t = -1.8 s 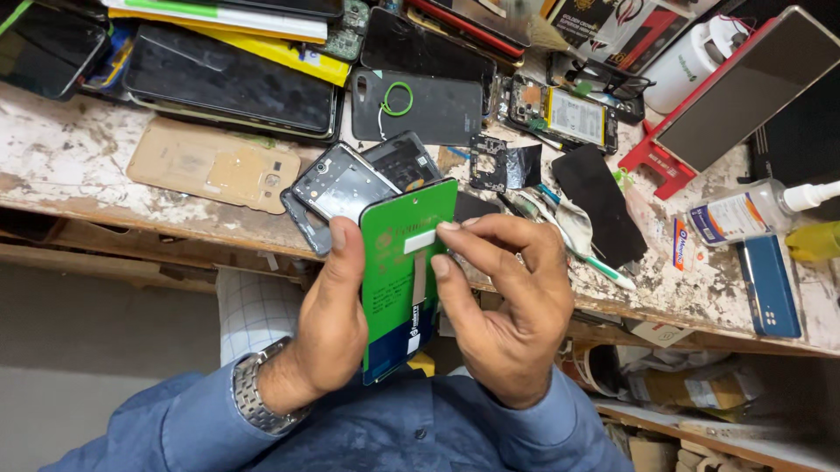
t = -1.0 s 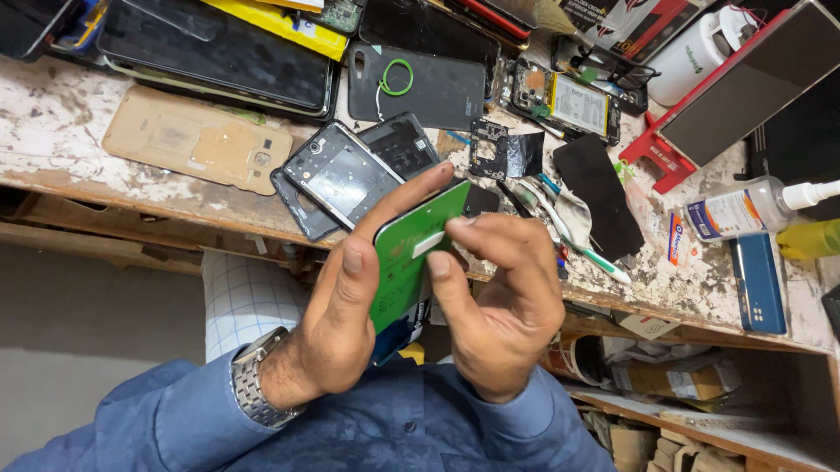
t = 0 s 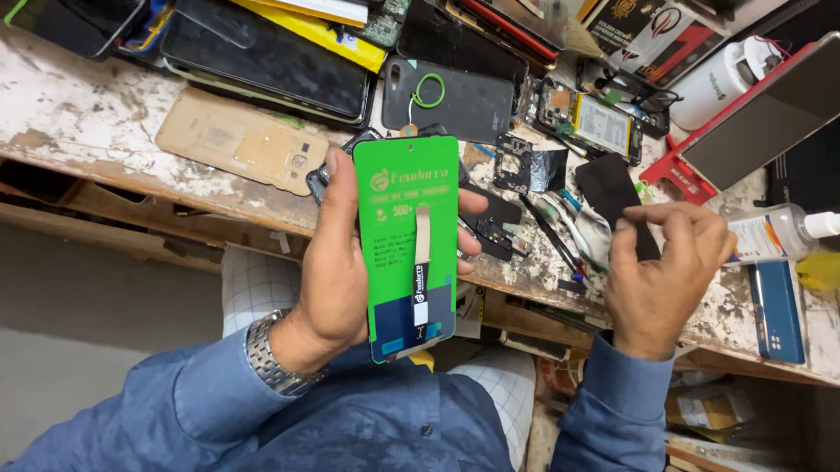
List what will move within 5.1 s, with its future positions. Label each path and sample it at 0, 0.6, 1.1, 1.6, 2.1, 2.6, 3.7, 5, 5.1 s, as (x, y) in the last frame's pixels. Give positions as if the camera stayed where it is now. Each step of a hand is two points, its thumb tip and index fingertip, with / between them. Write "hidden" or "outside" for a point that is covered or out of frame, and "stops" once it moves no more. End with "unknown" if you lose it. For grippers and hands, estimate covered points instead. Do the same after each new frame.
green-backed phone display with flex cable: (409, 246) (413, 236) (414, 233) (410, 236) (410, 232) (405, 224) (361, 172) (410, 279) (439, 278)
wide blue protective film: (409, 319) (412, 312) (414, 313) (409, 314) (410, 311) (410, 295) (579, 244) stops
left hand: (330, 154)/(456, 165) (323, 136)/(461, 156) (318, 131)/(459, 155) (325, 133)/(457, 160) (324, 134)/(458, 159) (311, 124)/(453, 146) (218, 171)/(393, 108) (401, 426)/(331, 234) (396, 413)/(343, 237)
right hand: (632, 235)/(637, 233) (650, 215)/(656, 212) (466, 298)/(464, 271) (462, 302)/(452, 287) (455, 302)/(465, 268) (448, 296)/(456, 289) (642, 244)/(661, 224) (508, 271)/(524, 210) (523, 267)/(541, 209)

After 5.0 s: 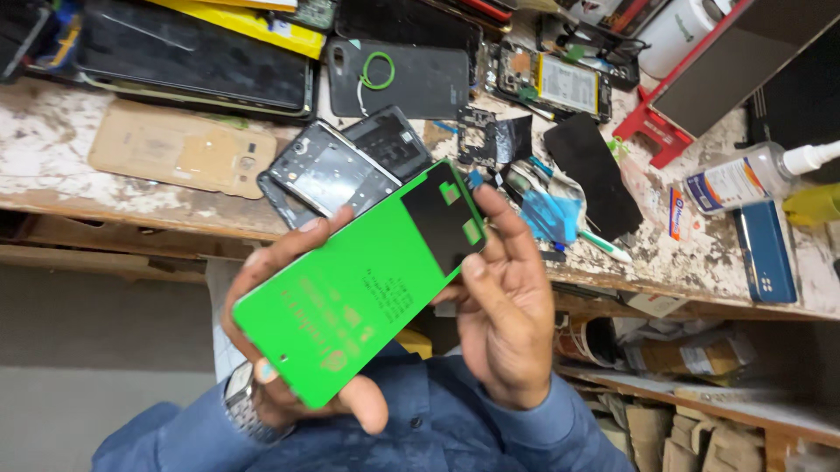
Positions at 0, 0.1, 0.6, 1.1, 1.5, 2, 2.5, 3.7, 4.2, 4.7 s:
green-backed phone display with flex cable: (362, 282) (394, 276) (417, 285) (391, 348) (386, 351) (388, 355) (390, 356) (377, 370) (373, 372) (370, 376)
narrow blue liner strip: hidden hidden hidden (412, 252) (409, 251) (412, 261) (412, 267) hidden (403, 270) hidden
left hand: (370, 437)/(262, 247) (355, 428)/(281, 247) (365, 232)/(388, 233) (409, 269)/(414, 250) (400, 267)/(413, 266) (405, 279)/(411, 258) (406, 281)/(416, 261) (396, 298)/(419, 279) (395, 290)/(408, 287) (393, 297)/(408, 294)
right hand: (468, 258)/(480, 190) (485, 251)/(498, 186) (486, 266)/(493, 207) (443, 297)/(448, 259) (433, 269)/(448, 260) (438, 268)/(450, 258) (439, 270)/(450, 260) (429, 295)/(396, 279) (417, 271)/(414, 260) (420, 282)/(400, 271)

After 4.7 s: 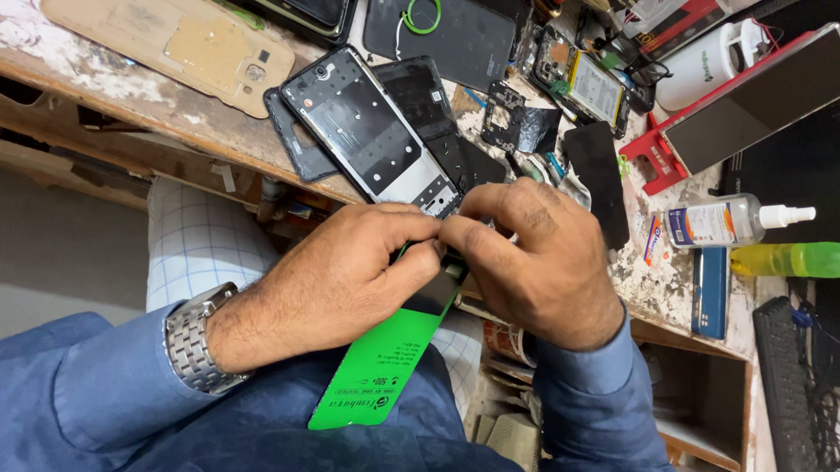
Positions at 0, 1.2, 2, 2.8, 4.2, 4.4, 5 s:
green-backed phone display with flex cable: (387, 336) (389, 333) (395, 325) (394, 327) (408, 326) stops
narrow blue liner strip: hidden (453, 241) (448, 230) (450, 233) (444, 229) (443, 231) (436, 234)
left hand: (431, 255)/(438, 255) (438, 253)/(449, 253) (421, 214)/(433, 244) (431, 217)/(426, 231) (440, 246)/(446, 227) (438, 248)/(448, 227) (432, 247)/(443, 223)
right hand: (460, 244)/(448, 228) (473, 243)/(518, 228) (471, 246)/(497, 227) (468, 246)/(496, 224) (468, 237)/(485, 231) stops

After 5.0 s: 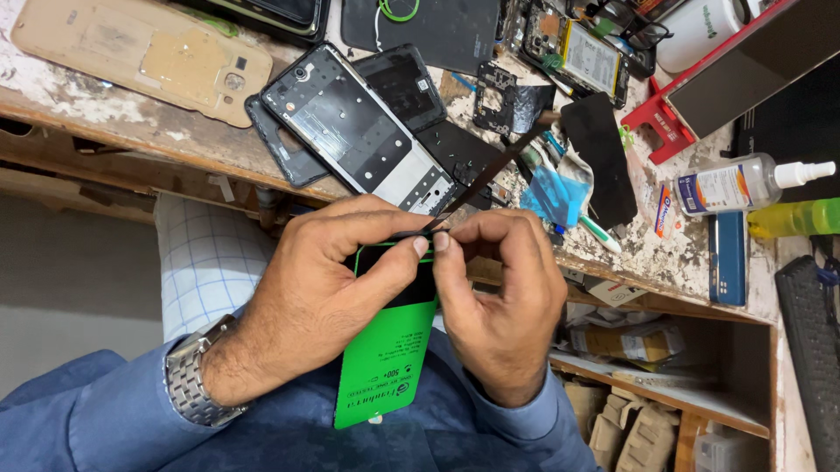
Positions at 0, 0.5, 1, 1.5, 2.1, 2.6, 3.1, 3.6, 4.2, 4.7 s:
right hand: (445, 237)/(466, 235) (441, 238)/(461, 239) (440, 240)/(460, 238) (437, 250)/(461, 245) (444, 244)/(463, 239) (443, 244)/(462, 242) (444, 247)/(463, 240) (443, 244)/(459, 240) (440, 255)/(453, 243) (444, 248)/(464, 239)

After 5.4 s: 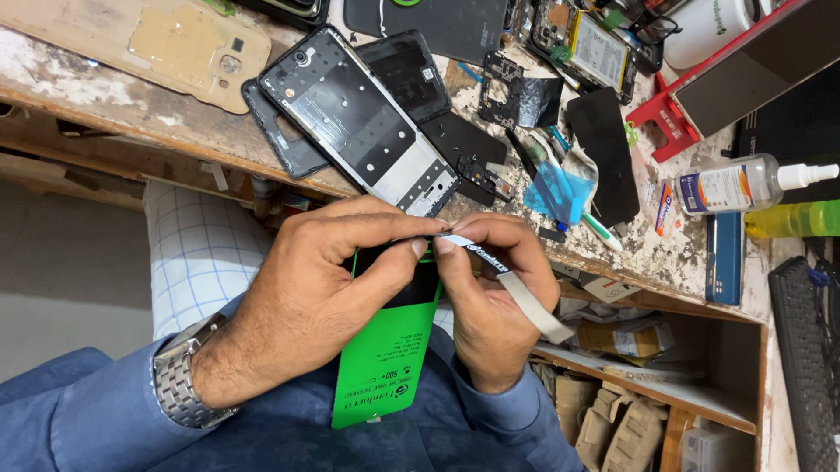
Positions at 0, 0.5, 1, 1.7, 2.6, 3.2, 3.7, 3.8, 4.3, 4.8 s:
green-backed phone display with flex cable: (387, 330) (386, 332) (386, 330) (383, 329) (384, 329) (386, 334) (407, 345) (411, 340) (412, 344) (412, 366)
left hand: (407, 250)/(434, 225) (407, 249)/(432, 224) (405, 246)/(426, 218) (400, 245)/(424, 217) (407, 252)/(422, 217) (402, 259)/(432, 223) (426, 290)/(467, 239) (432, 289)/(470, 228) (439, 308)/(451, 254) (454, 271)/(432, 306)
right hand: (445, 244)/(465, 235) (445, 243)/(459, 239) (438, 238)/(463, 228) (431, 238)/(450, 229) (434, 234)/(452, 235) (621, 198)/(632, 200) (638, 186)/(645, 168) (632, 193)/(657, 176) (493, 274)/(470, 254) (493, 266)/(470, 264)

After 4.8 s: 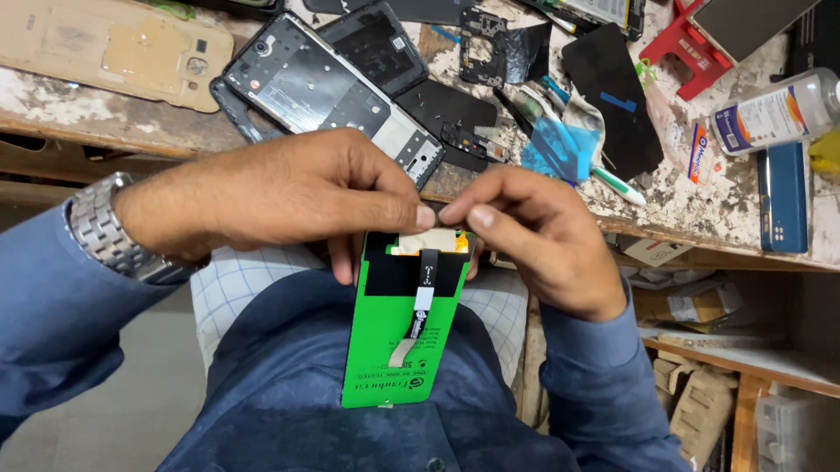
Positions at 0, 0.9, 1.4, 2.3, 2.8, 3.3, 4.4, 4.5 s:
green-backed phone display with flex cable: (402, 319) (392, 324) (392, 325) (391, 316) (393, 316) (391, 305) (605, 186) (593, 184)
left hand: (426, 216)/(417, 259) (413, 223)/(400, 264) (408, 231)/(409, 262) (402, 236)/(406, 253) (403, 239)/(410, 258) (396, 246)/(410, 244) (417, 169)/(460, 147) (425, 171)/(467, 160)
right hand: (477, 213)/(454, 215) (439, 220)/(435, 230) (434, 228)/(432, 235) (440, 236)/(431, 229) (437, 250)/(436, 231) (448, 254)/(442, 208) (623, 255)/(598, 105) (619, 245)/(583, 104)

